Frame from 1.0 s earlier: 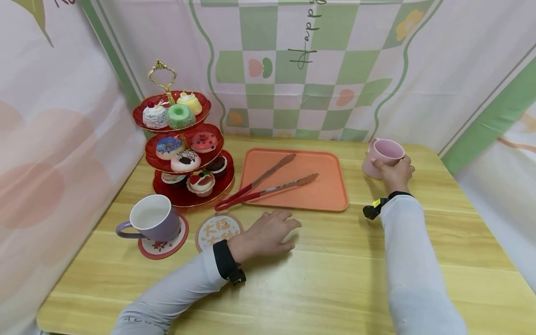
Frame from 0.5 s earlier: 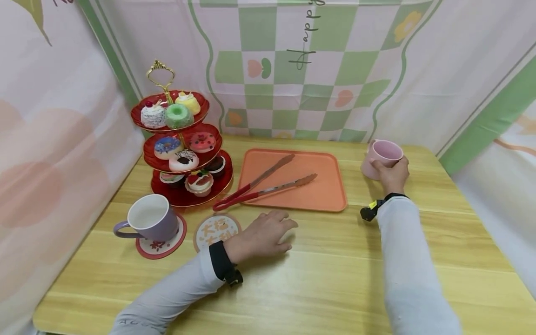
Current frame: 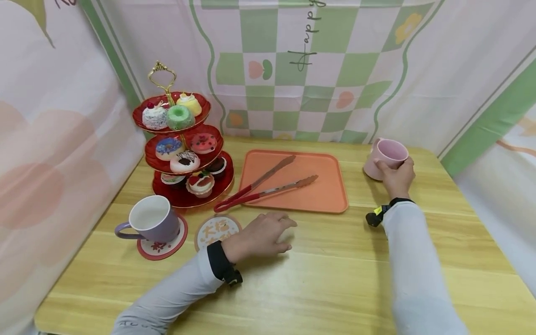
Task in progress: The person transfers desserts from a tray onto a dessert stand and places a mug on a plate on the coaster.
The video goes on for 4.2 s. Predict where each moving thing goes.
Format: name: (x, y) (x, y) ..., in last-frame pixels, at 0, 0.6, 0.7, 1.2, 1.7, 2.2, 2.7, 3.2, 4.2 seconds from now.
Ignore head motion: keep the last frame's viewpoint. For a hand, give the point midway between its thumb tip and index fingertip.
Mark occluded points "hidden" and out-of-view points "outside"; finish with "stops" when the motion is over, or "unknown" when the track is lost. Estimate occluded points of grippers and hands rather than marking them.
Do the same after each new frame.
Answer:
pink mug: (386, 159) (377, 166) (374, 168) (350, 181) (329, 195) (311, 210) (305, 216) (304, 219) (277, 219)
left hand: (303, 237) (291, 230) (289, 228) (290, 225) (289, 216) (292, 204) (289, 208) (287, 211) (260, 214)
right hand: (401, 155) (393, 164) (391, 167) (366, 180) (347, 195) (328, 211) (322, 215) (320, 217) (340, 211)

